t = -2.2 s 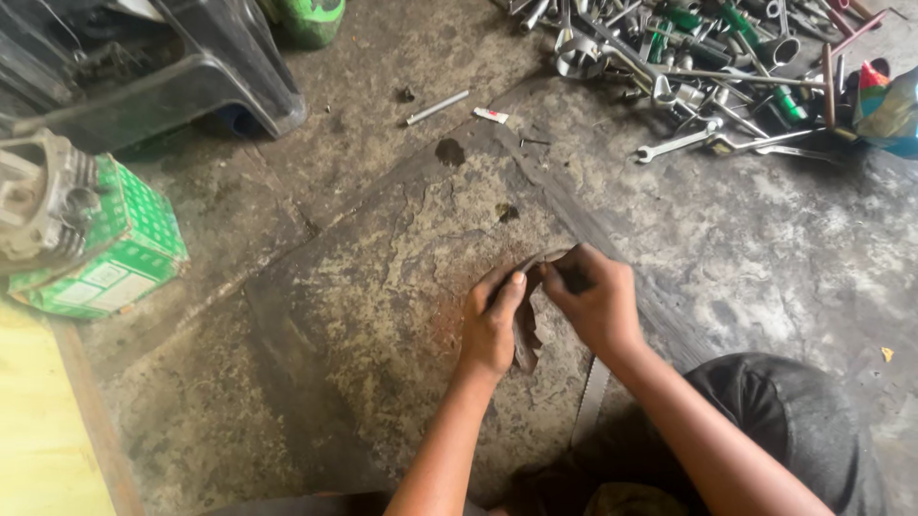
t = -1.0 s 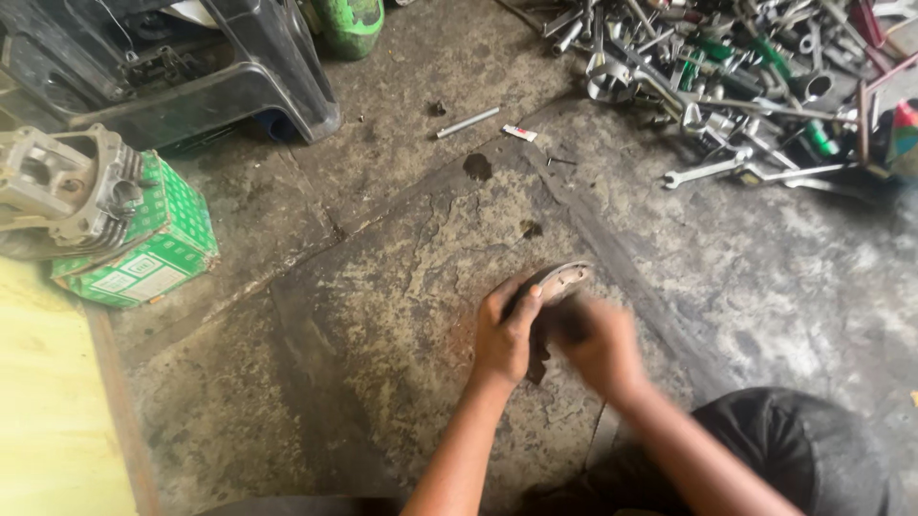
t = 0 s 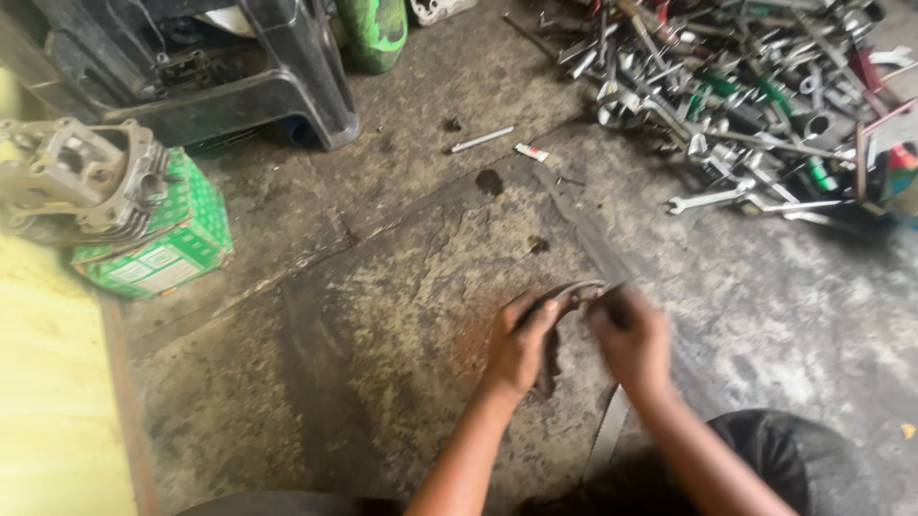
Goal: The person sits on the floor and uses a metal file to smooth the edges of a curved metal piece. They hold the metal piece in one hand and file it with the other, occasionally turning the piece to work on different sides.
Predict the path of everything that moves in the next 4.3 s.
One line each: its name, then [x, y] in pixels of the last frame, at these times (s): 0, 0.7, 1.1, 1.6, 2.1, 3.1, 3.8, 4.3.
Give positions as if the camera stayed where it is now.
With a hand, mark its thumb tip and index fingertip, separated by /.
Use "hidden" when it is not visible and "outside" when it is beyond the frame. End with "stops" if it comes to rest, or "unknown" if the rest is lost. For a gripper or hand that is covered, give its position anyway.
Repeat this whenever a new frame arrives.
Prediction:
curved metal brake shoe: [549, 318] [521, 276] [475, 262] [511, 266] [535, 283] [541, 307] [544, 311] [546, 317]
small dark flat file: [611, 307] [674, 274] [660, 279] [613, 281] [589, 297] [592, 294] [584, 304] [580, 308]
left hand: [551, 304]/[566, 302] [543, 300]/[535, 270] [483, 257]/[488, 258] [523, 285]/[516, 265] [557, 309]/[542, 280] [541, 282]/[529, 326] [550, 291]/[544, 324] [556, 296]/[542, 329]
right hand: [596, 312]/[596, 308] [667, 275]/[672, 281] [658, 280]/[659, 284] [621, 288]/[611, 272] [589, 305]/[584, 295] [599, 297]/[592, 289] [597, 300]/[589, 300] [586, 309]/[584, 304]

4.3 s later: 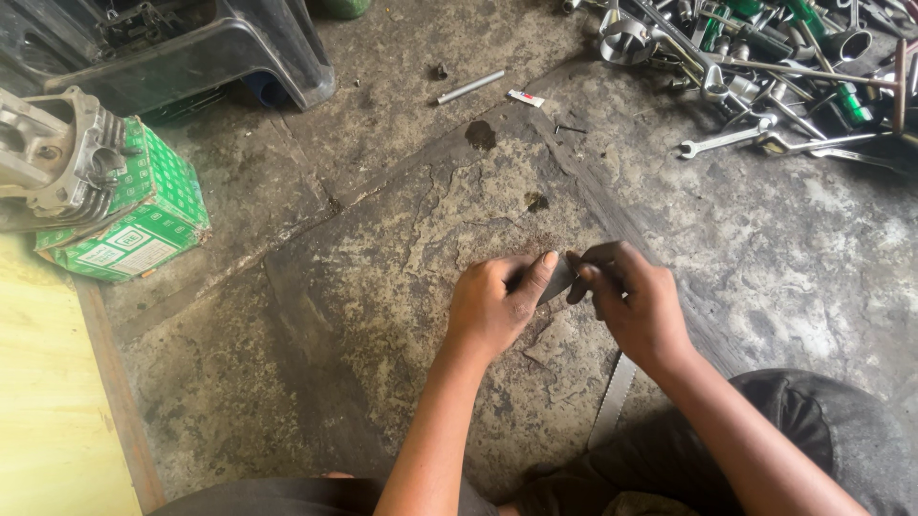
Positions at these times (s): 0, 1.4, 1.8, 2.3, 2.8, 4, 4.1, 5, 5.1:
curved metal brake shoe: [542, 281] [537, 298] [534, 300] [496, 279] [518, 281] [547, 292] [543, 285] [541, 296] [545, 296]
small dark flat file: [581, 268] [565, 306] [574, 311] [603, 276] [567, 289] [614, 240] [616, 240] [572, 287] [575, 284]
left hand: [552, 258]/[539, 293] [535, 274]/[514, 323] [552, 286]/[521, 330] [488, 248]/[477, 292] [510, 247]/[503, 291] [540, 259]/[530, 310] [530, 251]/[524, 304] [532, 263]/[524, 308] [536, 262]/[523, 309]
right hand: [588, 269]/[585, 263] [566, 296]/[567, 287] [580, 285]/[582, 285] [607, 264]/[602, 255] [566, 282]/[565, 271] [619, 240]/[621, 228] [625, 241]/[622, 225] [577, 286]/[556, 292] [578, 283]/[563, 289]

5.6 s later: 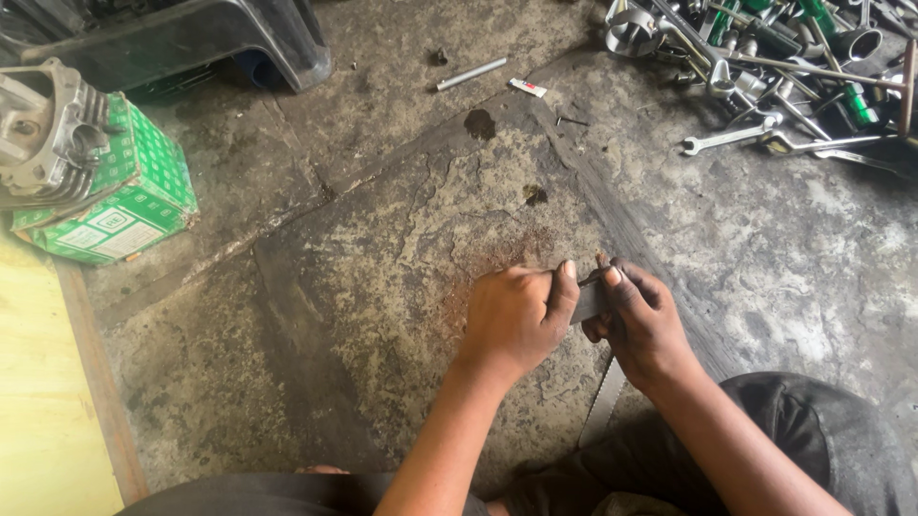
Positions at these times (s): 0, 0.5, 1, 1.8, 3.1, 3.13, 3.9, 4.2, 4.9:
curved metal brake shoe: [575, 301] [582, 310] [536, 271] [537, 268] [558, 308] [552, 304] [545, 283] [542, 283] [559, 287]
small dark flat file: [605, 277] [615, 289] [575, 254] [585, 264] [615, 262] [630, 257] [579, 268] [580, 274] [597, 268]
left hand: [570, 264]/[557, 314] [603, 287]/[568, 337] [524, 234]/[529, 291] [523, 233]/[520, 285] [616, 318]/[568, 349] [602, 303]/[559, 339] [556, 254]/[536, 301] [541, 250]/[535, 302] [572, 263]/[557, 314]
right hand: [616, 274]/[600, 289] [626, 263]/[604, 289] [577, 271]/[558, 248] [589, 271]/[580, 254] [614, 245]/[616, 245] [632, 233]/[637, 231] [584, 272]/[582, 267] [581, 278]/[582, 270] [597, 268]/[598, 262]

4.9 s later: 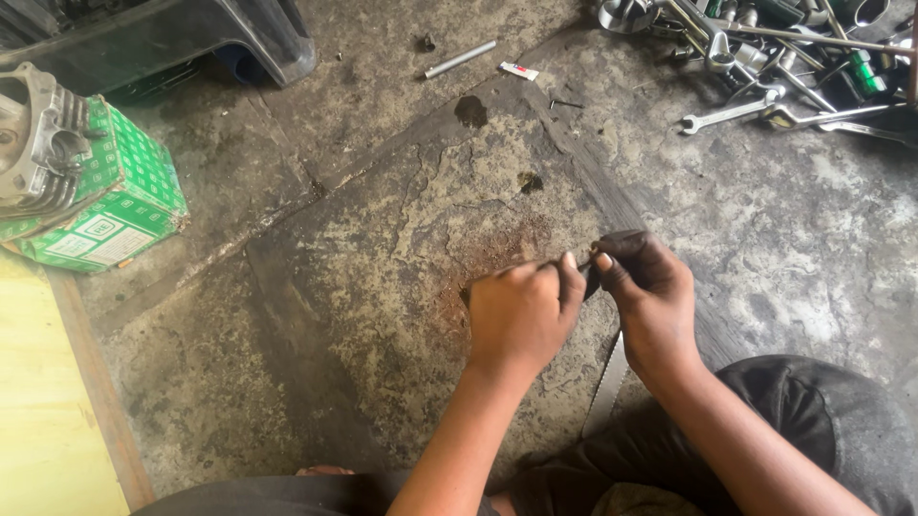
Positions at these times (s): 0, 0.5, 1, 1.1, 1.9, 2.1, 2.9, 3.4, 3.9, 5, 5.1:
curved metal brake shoe: [559, 281] [560, 286] [560, 274] [562, 272] [569, 283] [559, 279] [574, 289] [576, 290] [563, 276] [564, 285] [571, 288]
small dark flat file: [598, 261] [588, 264] [604, 249] [598, 252] [592, 257] [583, 260] [597, 263] [598, 266] [587, 256] stops
left hand: [572, 257]/[558, 309] [555, 256]/[556, 309] [545, 246]/[544, 301] [547, 243]/[546, 296] [558, 251]/[556, 304] [547, 243]/[547, 291] [568, 263]/[562, 309] [580, 264]/[571, 312] [547, 243]/[546, 295] [558, 255]/[547, 310] [562, 254]/[554, 299]
right hand: [598, 260]/[599, 255] [590, 260]/[590, 258] [609, 249]/[607, 238] [602, 254]/[602, 244] [596, 252]/[590, 249] [589, 251]/[565, 261] [604, 257]/[592, 266] [606, 257]/[587, 257] [600, 254]/[578, 247] [590, 258]/[583, 267] [598, 253]/[588, 263]

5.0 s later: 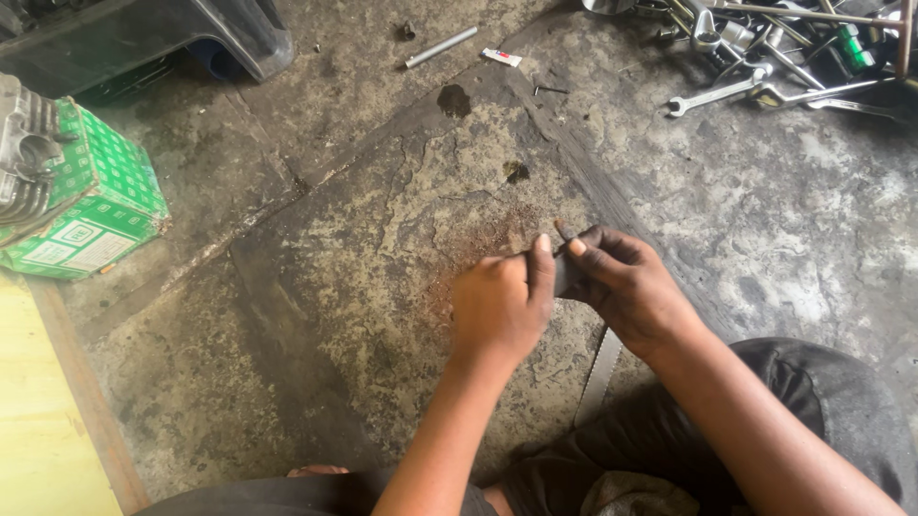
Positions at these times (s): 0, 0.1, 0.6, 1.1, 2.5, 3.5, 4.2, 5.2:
small dark flat file: [568, 242] [575, 240] [588, 244] [580, 241] [564, 246] [564, 247] [576, 251] [585, 241]
left hand: [546, 243]/[538, 299] [549, 241]/[544, 288] [569, 256]/[565, 308] [570, 249]/[557, 296] [549, 243]/[535, 277] [533, 237]/[537, 285] [552, 242]/[540, 275] [565, 258]/[561, 299]

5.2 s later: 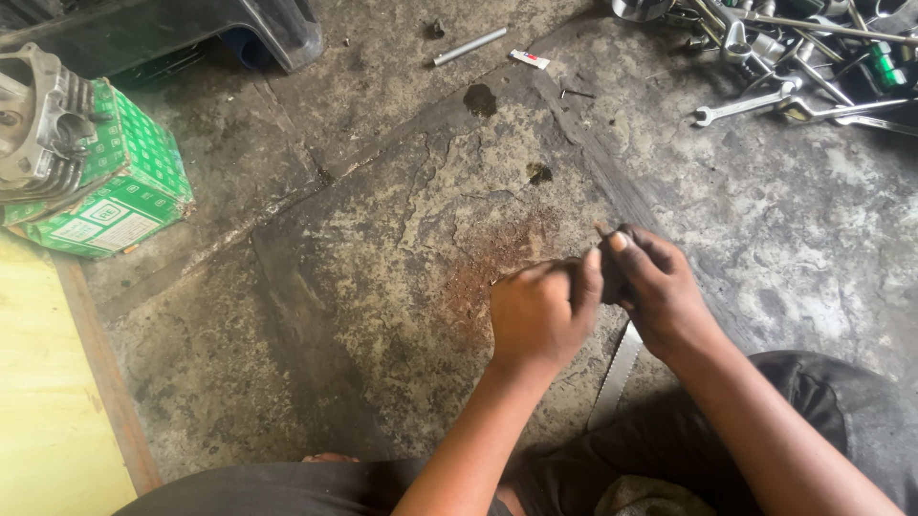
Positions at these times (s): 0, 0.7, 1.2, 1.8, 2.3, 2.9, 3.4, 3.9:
curved metal brake shoe: [591, 278] [573, 269] [567, 269] [558, 264] [579, 277] [560, 268] [560, 273] [537, 249]
small dark flat file: [610, 244] [591, 246] [578, 242] [577, 240] [591, 240] [594, 236] [590, 243] [582, 242]
left hand: [593, 258]/[585, 300] [560, 234]/[565, 292] [558, 239]/[552, 293] [545, 229]/[544, 278] [590, 253]/[577, 293] [541, 235]/[551, 288] [536, 239]/[558, 280] [502, 228]/[541, 263]
right hand: [615, 241]/[606, 258] [602, 239]/[592, 249] [588, 237]/[576, 246] [589, 238]/[567, 248] [597, 224]/[588, 250] [611, 229]/[596, 246] [609, 237]/[594, 254] [595, 244]/[576, 258]

